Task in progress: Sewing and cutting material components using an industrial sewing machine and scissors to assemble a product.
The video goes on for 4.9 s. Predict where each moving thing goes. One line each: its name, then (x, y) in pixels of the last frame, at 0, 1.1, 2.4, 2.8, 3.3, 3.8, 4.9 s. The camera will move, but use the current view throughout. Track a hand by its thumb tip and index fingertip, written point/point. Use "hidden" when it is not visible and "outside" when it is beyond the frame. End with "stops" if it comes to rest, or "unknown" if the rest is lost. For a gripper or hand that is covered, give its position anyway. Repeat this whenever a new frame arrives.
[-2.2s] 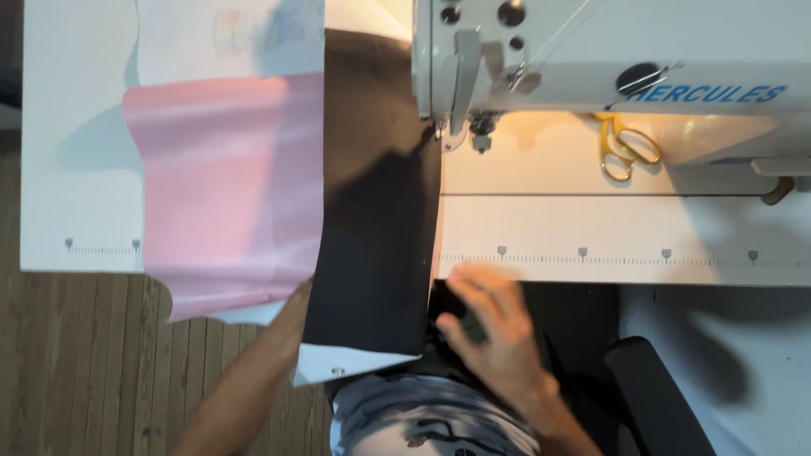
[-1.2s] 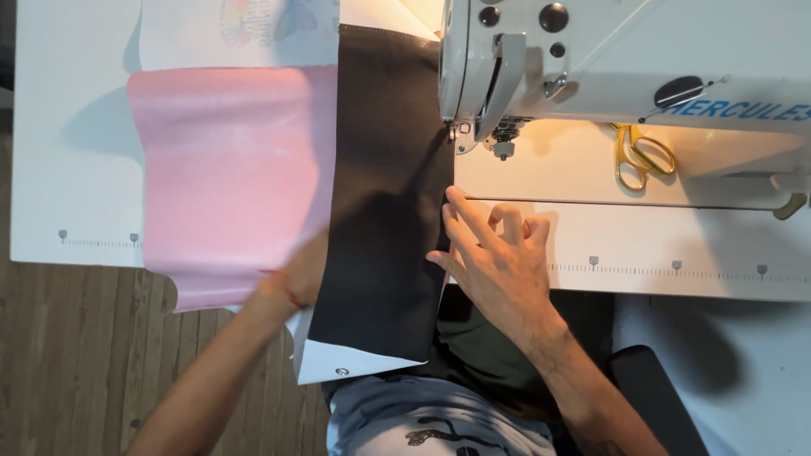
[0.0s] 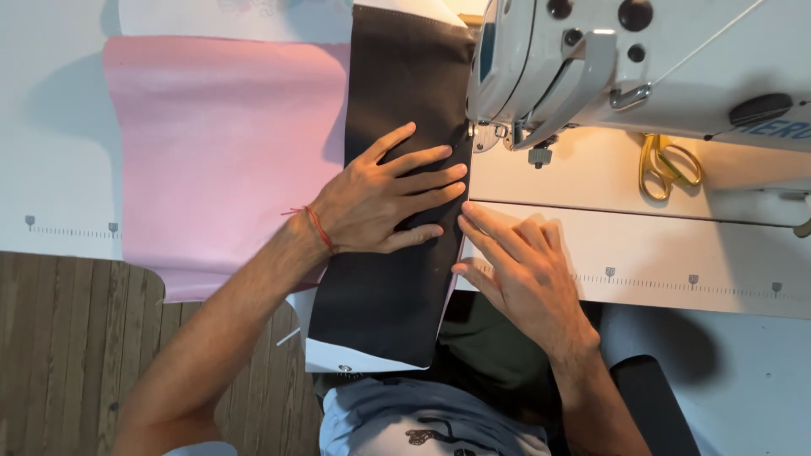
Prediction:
pink, black and white fabric assembly: (323, 171) (323, 174) (330, 141) (325, 129) (329, 121) (326, 143) (317, 138)
left hand: (445, 237)/(456, 192) (443, 261)/(459, 187) (450, 217)/(473, 153) (450, 202)/(462, 151) (453, 190)/(463, 139) (330, 278)/(318, 269) (396, 222)/(418, 209)
right hand: (454, 277)/(467, 225) (469, 264)/(467, 224) (475, 221)/(475, 184) (477, 208)/(476, 172) (479, 204)/(479, 162) (454, 325)/(463, 305) (451, 297)/(467, 295)

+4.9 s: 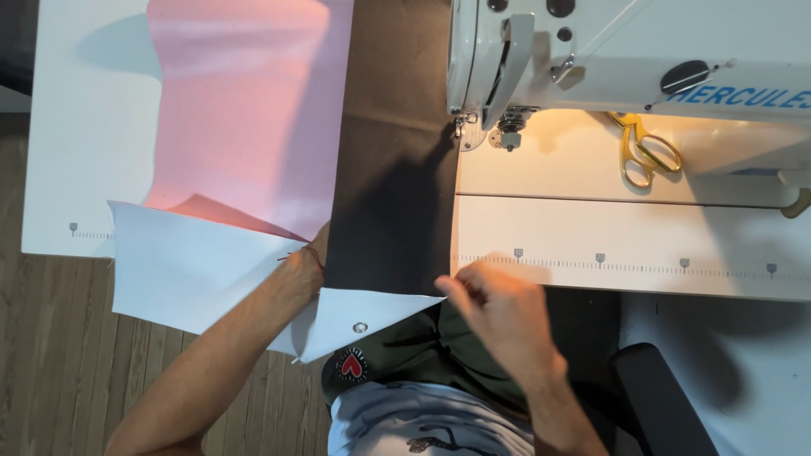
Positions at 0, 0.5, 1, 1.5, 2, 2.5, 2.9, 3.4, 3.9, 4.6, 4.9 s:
pink, black and white fabric assembly: (317, 139) (317, 138) (328, 130) (329, 136) (330, 141) (327, 137) (329, 132) (331, 122) (327, 113) stops
left hand: (391, 215)/(413, 204) (392, 205)/(417, 190) (333, 167)/(338, 161) (447, 218)/(459, 161) (443, 220)/(451, 169) (441, 220)/(454, 171) (444, 207)/(458, 166) (445, 198)/(459, 157) (441, 186)/(454, 150) (441, 170)/(443, 139) (445, 218)/(447, 174)
right hand: (444, 280)/(460, 278) (442, 240)/(454, 190) (447, 240)/(458, 196) (448, 243)/(464, 197) (442, 252)/(459, 209) (442, 251)/(462, 211) (445, 239)/(464, 203) (447, 232)/(465, 197) (448, 215)/(464, 180) (451, 198)/(462, 159) (452, 220)/(469, 176)

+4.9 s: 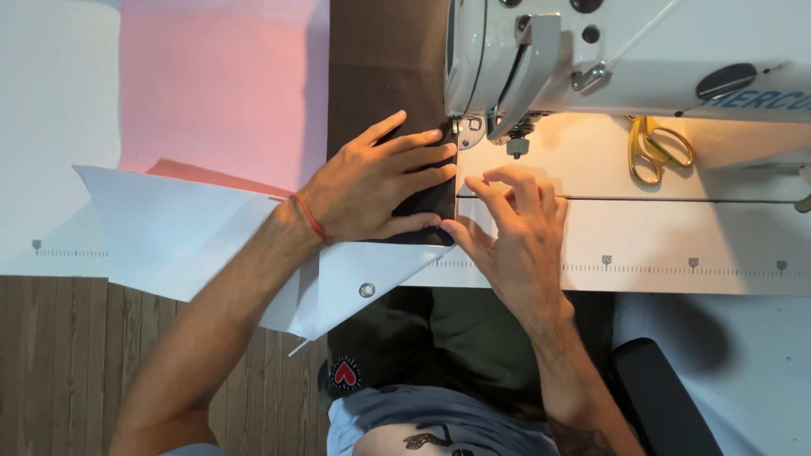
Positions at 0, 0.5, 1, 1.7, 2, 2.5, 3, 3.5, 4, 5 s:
left hand: (442, 227)/(443, 176) (436, 224)/(442, 178) (325, 226)/(331, 212) (384, 218)/(394, 193) (383, 227)/(395, 202) (301, 215)/(312, 196) (440, 238)/(448, 186) (442, 241)/(446, 191) (440, 241)/(443, 192) (434, 255)/(445, 194)
right hand: (449, 228)/(468, 181) (448, 236)/(462, 194) (449, 257)/(458, 229) (446, 251)/(460, 206) (443, 255)/(452, 205) (435, 260)/(450, 212) (442, 270)/(451, 218) (450, 271)/(451, 225) (454, 270)/(453, 229) (457, 261)/(456, 220)

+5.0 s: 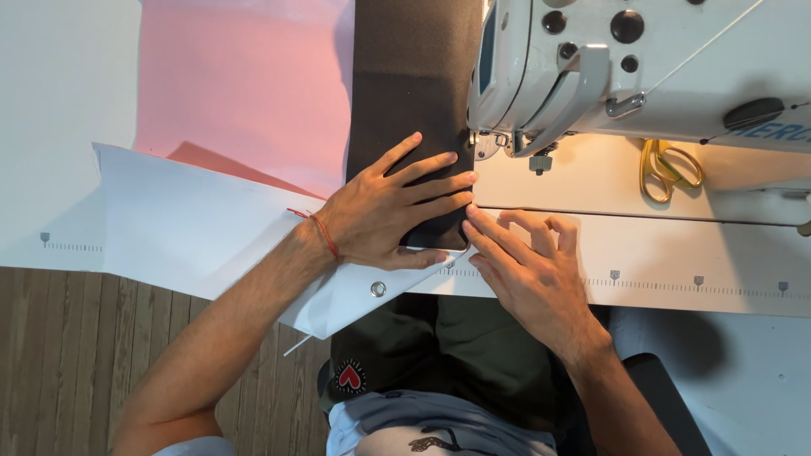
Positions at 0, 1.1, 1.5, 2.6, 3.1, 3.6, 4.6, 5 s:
pink, black and white fabric assembly: (326, 104) (328, 80) (330, 72) (336, 68) (331, 66) (327, 61) stops
left hand: (450, 260)/(462, 201) (451, 222)/(465, 164) (452, 210)/(469, 155) (455, 219)/(465, 190) (450, 203)/(460, 183) (449, 187)/(460, 170) (453, 164)/(454, 156) (453, 165)/(451, 159)
right hand: (472, 266)/(472, 226) (470, 229)/(474, 188) (472, 218)/(476, 178) (482, 218)/(483, 187) (517, 228)/(522, 193) (650, 252)/(660, 232) (754, 258)/(786, 240) (755, 256)/(793, 237)

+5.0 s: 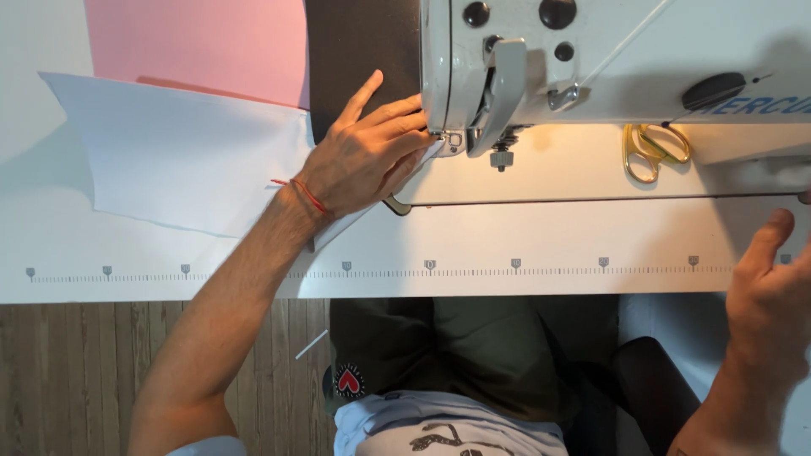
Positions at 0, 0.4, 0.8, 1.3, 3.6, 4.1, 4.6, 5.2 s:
pink, black and white fabric assembly: (283, 57) (276, 56) (279, 54) (281, 60) (149, 105) (118, 139) (117, 146) (127, 142)
gold-handled scissors: (641, 139) (641, 139) (641, 139) (641, 139) (641, 139) (622, 157) (535, 241) (345, 272)
sewing machine reverse lever: hidden (779, 175) (782, 171) outside outside outside hidden hidden
left hand: (427, 155)/(425, 149) (424, 155)/(428, 145) (424, 164)/(431, 145) (423, 165)/(430, 147) (328, 208)/(319, 181) (319, 233)/(298, 199) (303, 225)/(295, 203) (302, 236)/(298, 207)
right hand: (743, 221)/(781, 198) (759, 217)/(767, 197) (751, 214)/(781, 185) (727, 227)/(781, 196) unknown

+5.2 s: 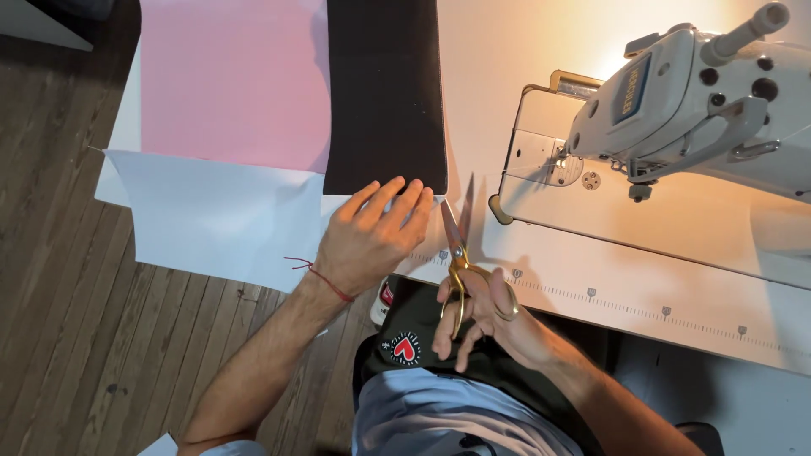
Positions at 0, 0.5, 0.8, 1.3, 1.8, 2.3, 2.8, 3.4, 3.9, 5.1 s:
pink, black and white fabric assembly: (302, 95) (307, 98) (281, 116) (255, 109) (282, 84) (296, 137) (276, 137) (282, 138) (300, 100) (364, 66)
gold-handled scissors: (460, 258) (459, 230) (490, 256) (508, 273) (529, 275) (523, 263) (461, 274) (453, 247) (503, 261) (470, 290)
left hand: (416, 219)/(422, 192) (415, 231)/(425, 204) (364, 276)/(373, 255) (405, 193)/(411, 141) (441, 89)/(438, 97) (416, 148)/(424, 149) (414, 158)/(423, 164) (413, 169)/(409, 166) (423, 195)/(419, 124) (426, 234)/(418, 232)
right hand: (509, 266)/(445, 297) (483, 238)/(445, 266) (504, 276)/(477, 290) (521, 306)/(496, 315) (531, 312)/(507, 318) (553, 293)/(504, 309) (511, 293)/(463, 321) (474, 268)/(443, 291) (555, 286)/(494, 312) (504, 310)/(479, 339)

